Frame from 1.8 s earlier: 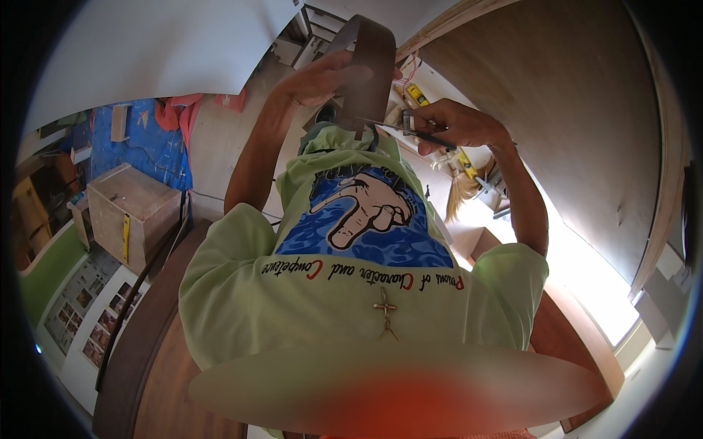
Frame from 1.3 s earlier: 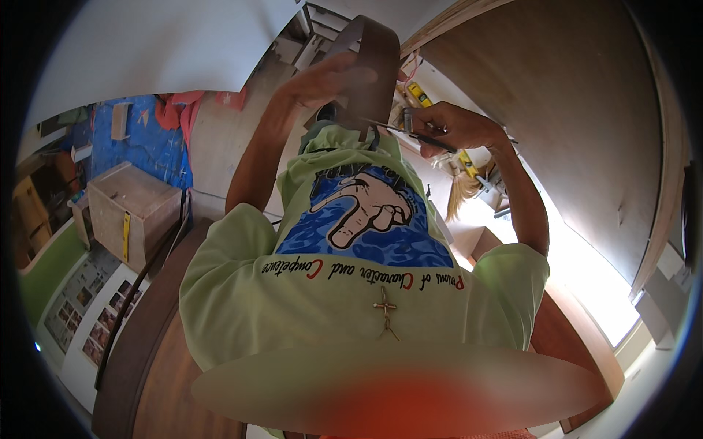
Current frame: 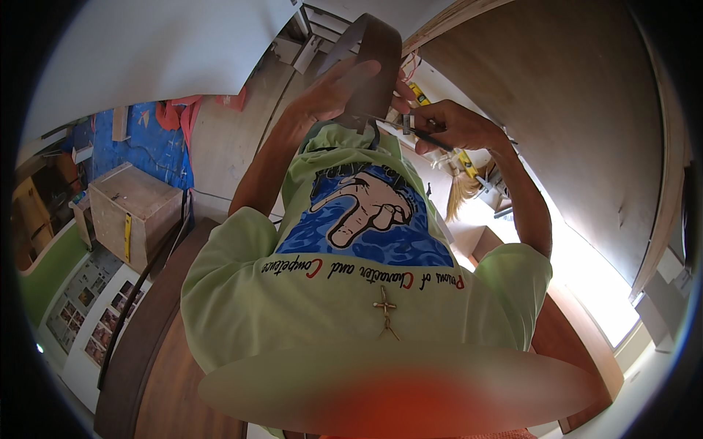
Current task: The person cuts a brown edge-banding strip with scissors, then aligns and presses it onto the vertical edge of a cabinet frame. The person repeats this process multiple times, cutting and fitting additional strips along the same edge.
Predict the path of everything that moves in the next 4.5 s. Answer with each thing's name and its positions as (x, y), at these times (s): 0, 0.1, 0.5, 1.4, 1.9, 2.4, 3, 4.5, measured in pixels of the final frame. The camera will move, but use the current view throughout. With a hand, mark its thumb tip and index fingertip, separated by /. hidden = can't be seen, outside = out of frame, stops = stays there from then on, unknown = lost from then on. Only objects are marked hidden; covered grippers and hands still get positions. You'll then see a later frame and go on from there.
brown edge-banding strip: (378, 48) (379, 48) (382, 44) (382, 43) (387, 42) (388, 43) (368, 25) outside
black-handled scissors: (417, 133) (418, 132) (419, 129) (416, 127) (416, 129) (418, 128) (440, 84) hidden
left hand: (379, 62)/(401, 77) (380, 60)/(401, 75) (384, 55)/(404, 73) (386, 55)/(404, 72) (389, 56)/(408, 73) (392, 56)/(410, 73) (369, 23)/(397, 26) unknown
right hand: (413, 153)/(436, 141) (414, 152)/(435, 141) (413, 150)/(433, 132) (410, 148)/(426, 132) (411, 147)/(422, 136) (413, 146)/(427, 136) (410, 103)/(425, 75) unknown

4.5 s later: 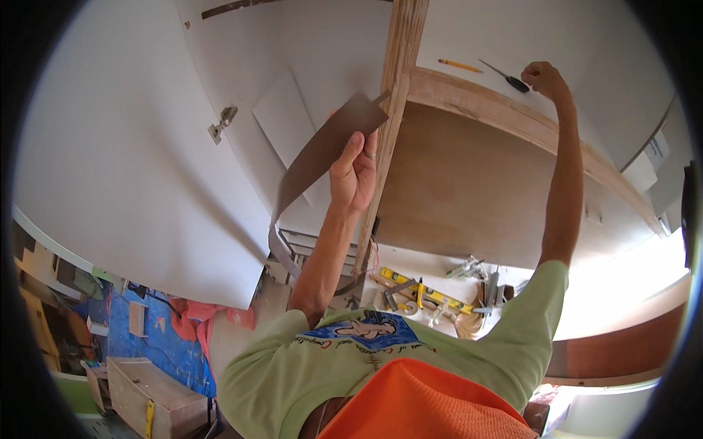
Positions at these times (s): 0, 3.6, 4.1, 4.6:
brown edge-banding strip: (312, 160) outside (407, 3) (406, 25)
left hand: (357, 135)/(341, 110) outside unknown

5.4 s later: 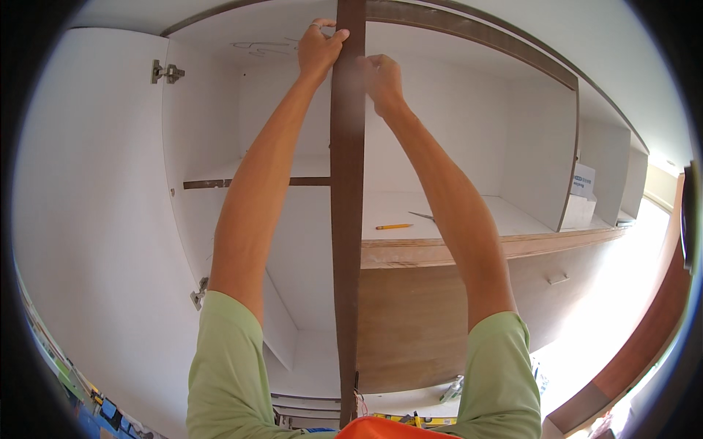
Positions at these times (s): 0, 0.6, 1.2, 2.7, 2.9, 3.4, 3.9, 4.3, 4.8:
left hand: (349, 35)/(334, 28) (354, 30)/(331, 12) (354, 28)/(330, 9) (361, 30)/(339, 2) (361, 31)/(339, 4) (358, 30)/(337, 3) (359, 30)/(339, 2) (360, 31)/(340, 3) (353, 50)/(321, 21)
right hand: (357, 61)/(360, 67) (358, 57)/(362, 65) (361, 51)/(364, 63) (360, 111)/(373, 115) (359, 128)/(372, 129) (358, 141)/(367, 144) (357, 141)/(365, 146) (357, 140)/(361, 151) (346, 189)/(353, 195)

